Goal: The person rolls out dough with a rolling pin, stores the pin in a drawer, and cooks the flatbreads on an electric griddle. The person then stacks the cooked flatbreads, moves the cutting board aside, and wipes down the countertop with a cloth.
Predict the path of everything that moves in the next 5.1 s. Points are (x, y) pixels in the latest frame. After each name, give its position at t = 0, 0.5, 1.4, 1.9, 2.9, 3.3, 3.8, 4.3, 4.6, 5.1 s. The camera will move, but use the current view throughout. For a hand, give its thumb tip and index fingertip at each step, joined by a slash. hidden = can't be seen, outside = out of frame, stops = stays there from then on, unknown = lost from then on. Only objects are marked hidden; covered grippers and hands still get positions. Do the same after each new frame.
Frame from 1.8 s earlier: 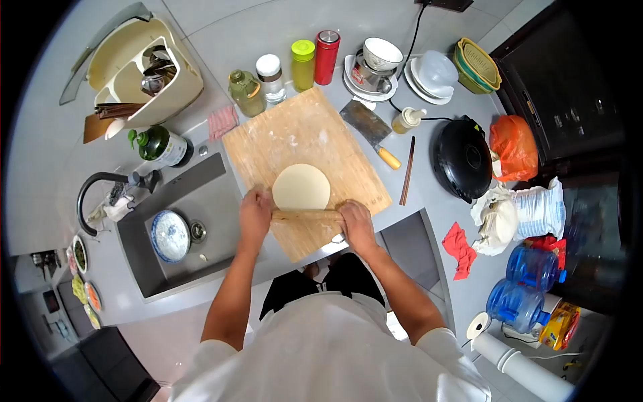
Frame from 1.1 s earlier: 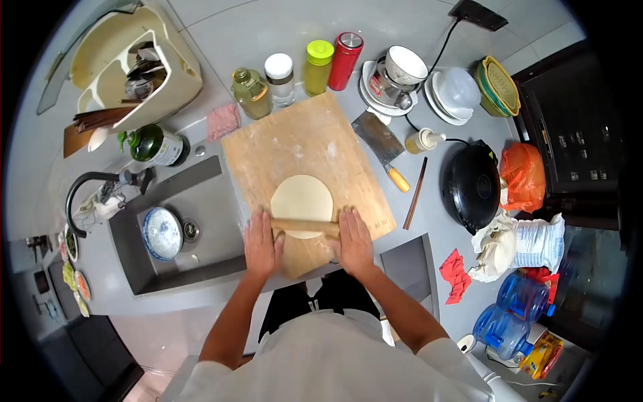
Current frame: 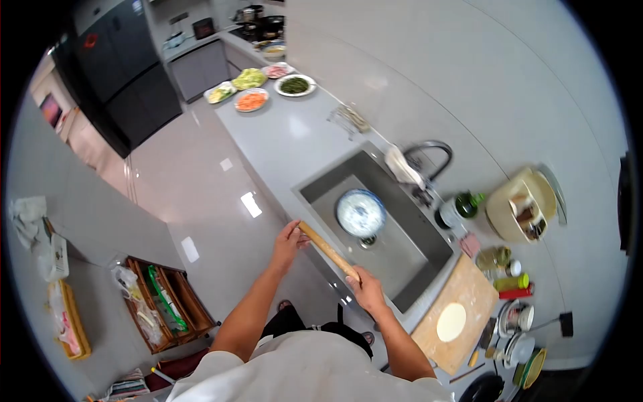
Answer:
wooden rolling pin: (330, 252) (236, 166) (183, 79) (195, 55) (246, 35) stops
left hand: (296, 228)/(301, 220) (205, 151)/(210, 146) (170, 72)/(174, 68) (186, 49)/(189, 46) (227, 34)/(232, 33) (232, 35)/(236, 35) (224, 40)/(226, 44) (224, 37)/(229, 39) (222, 39)/(226, 43) (208, 46)/(210, 52)
right hand: (349, 278)/(354, 268) (245, 175)/(250, 170) (177, 77)/(182, 76) (190, 54)/(194, 56) (236, 35)/(240, 33) (239, 34)/(244, 31) (231, 42)/(231, 46) (240, 41)/(240, 43) (238, 46)/(236, 49) (220, 62)/(219, 61)

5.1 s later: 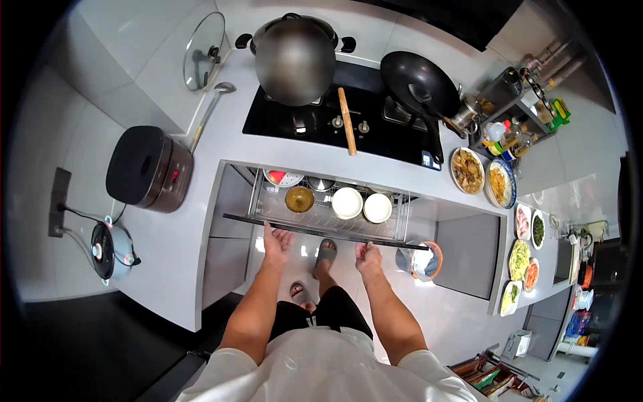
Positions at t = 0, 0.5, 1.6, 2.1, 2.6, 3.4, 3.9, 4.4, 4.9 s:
wooden rolling pin: (347, 122) (347, 122) (346, 120) (305, 199) (290, 199) (290, 190) (290, 190) (290, 190) hidden
pull-out wire dish drawer: (327, 213) (324, 226) (317, 232) (317, 232) (317, 232) (317, 232) (320, 232) (331, 215) (338, 186)
left hand: (264, 220)/(281, 227) (263, 242)/(277, 249) (298, 161)/(303, 163) (267, 192)/(274, 192) (263, 199)/(272, 203) (262, 213)/(268, 215) (245, 245)/(255, 247) (250, 213)/(264, 219) (273, 169)/(279, 184)
right hand: (371, 241)/(367, 241) (366, 263)/(364, 264) (347, 148)/(356, 146) (316, 237)/(322, 231) (300, 219)/(308, 219) (322, 228)/(323, 214) (372, 267)/(376, 270) (382, 238)/(379, 240) (399, 195)/(392, 199)

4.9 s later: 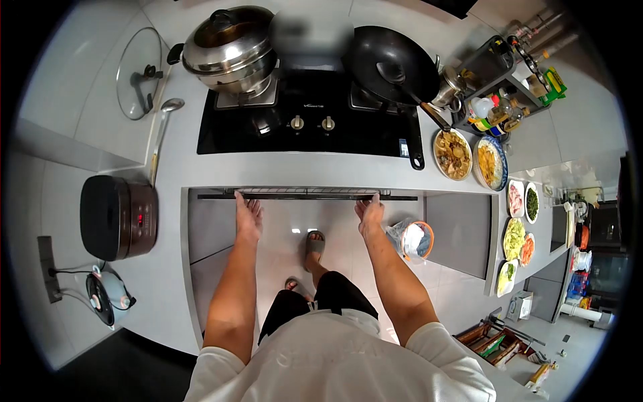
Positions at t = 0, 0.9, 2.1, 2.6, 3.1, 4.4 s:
pull-out wire dish drawer: (308, 193) (355, 218) hidden hidden hidden hidden
left hand: (235, 191)/(247, 199) (415, 235)/(406, 231) (551, 295)/(544, 294) (570, 279)/(565, 278) (578, 263)/(574, 263) (584, 234)/(579, 232)
right hand: (378, 192)/(371, 196) (441, 293)/(433, 287) (531, 330)/(529, 328) (553, 303)/(552, 302) (568, 283)/(567, 283) (580, 248)/(581, 245)

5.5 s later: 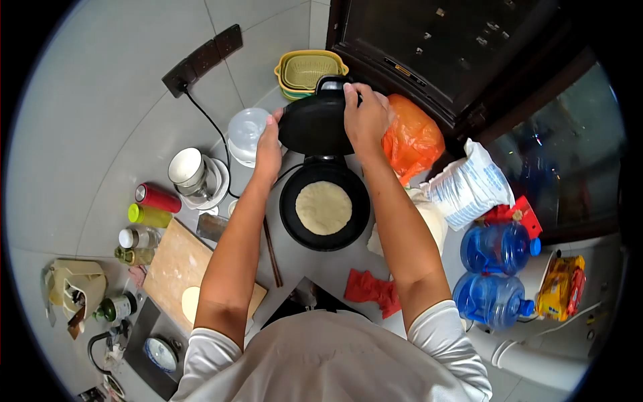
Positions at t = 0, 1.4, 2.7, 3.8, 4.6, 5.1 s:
black lidded electric griddle: (323, 163) (324, 183) stops
partly cooked flatbread: (323, 208) (323, 208) (324, 206) (311, 197) (333, 199) (326, 206)
pair of brown chopsticks: (271, 251) (281, 246) (395, 236) (379, 221) (341, 232) (370, 225)
left hand: (269, 115)/(281, 111) (249, 272)/(253, 265) (311, 222)/(305, 210) (336, 219)/(330, 203) (292, 232)/(288, 219) (305, 235)/(306, 225)
right hand: (346, 88)/(354, 89) (292, 274)/(296, 267) (407, 235)/(401, 236) (397, 220)/(390, 219) (345, 253)/(343, 248) (375, 237)/(376, 229)

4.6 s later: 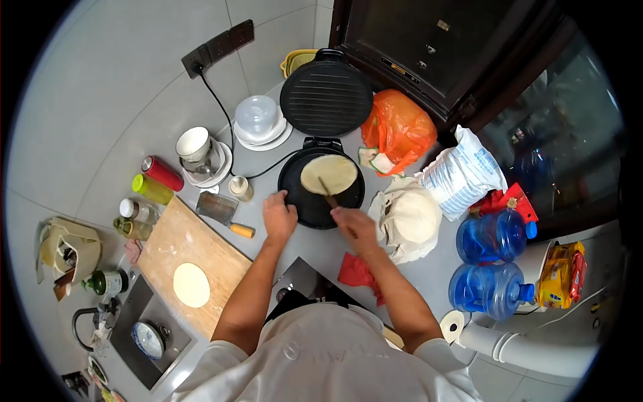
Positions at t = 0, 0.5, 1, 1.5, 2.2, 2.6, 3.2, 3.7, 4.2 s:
black lidded electric griddle: (321, 164) (321, 164) (321, 164) (321, 164) (321, 164) (323, 141) (322, 166) (322, 184) (324, 185)
partly cooked flatbread: (329, 175) (322, 186) (321, 188) (321, 188) (321, 188) (321, 188) (321, 188) hidden hidden
pair of brown chopsticks: (336, 206) (364, 204) (355, 211) (221, 253) (216, 250) stops
left hand: (288, 204)/(285, 192) (301, 212)/(302, 202) (296, 203)/(299, 191) (208, 270)/(200, 257) (253, 219)/(255, 205) (298, 91)/(291, 83) (275, 137)/(278, 129) (291, 244)/(293, 228) (353, 263)/(354, 251)
right hand: (339, 220)/(336, 213) (368, 210)/(370, 203) (361, 226)/(361, 216) (232, 276)/(223, 274) (285, 235)/(276, 222) (351, 85)/(356, 75) (342, 130)/(341, 120) (327, 243)/(324, 232) (384, 279)/(389, 272)

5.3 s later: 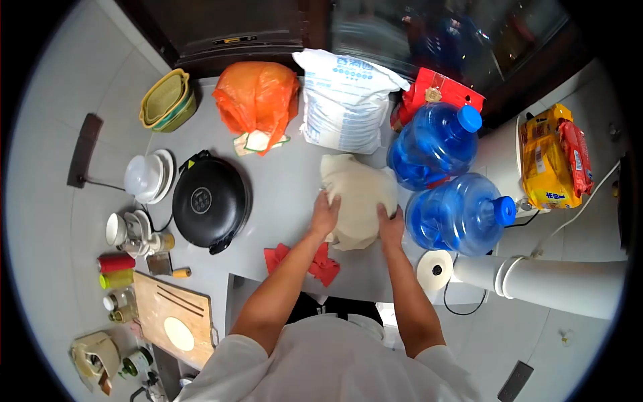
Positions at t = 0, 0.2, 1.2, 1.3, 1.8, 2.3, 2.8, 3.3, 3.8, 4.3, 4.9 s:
black lidded electric griddle: (210, 202) (210, 202) (205, 195) (203, 191) (199, 181) stops
white cloth-covered basket: (359, 200) (362, 205) (333, 217) stops
left hand: (338, 194)/(327, 190) (329, 210)/(324, 201) (201, 240)/(212, 249) (197, 235)/(208, 243) (186, 257)/(194, 255) (184, 308)/(187, 304) (182, 304)/(183, 301) (165, 258)/(149, 256) (165, 244)/(147, 241) stops
right hand: (380, 204)/(393, 202) (380, 220)/(399, 215) (217, 235)/(224, 247) (213, 229)/(219, 242) (197, 242)/(206, 252) (181, 284)/(172, 275) (179, 286)/(175, 275) (144, 249)/(141, 245) (146, 242)/(146, 242) (146, 247)/(149, 239) (145, 252)/(141, 241)

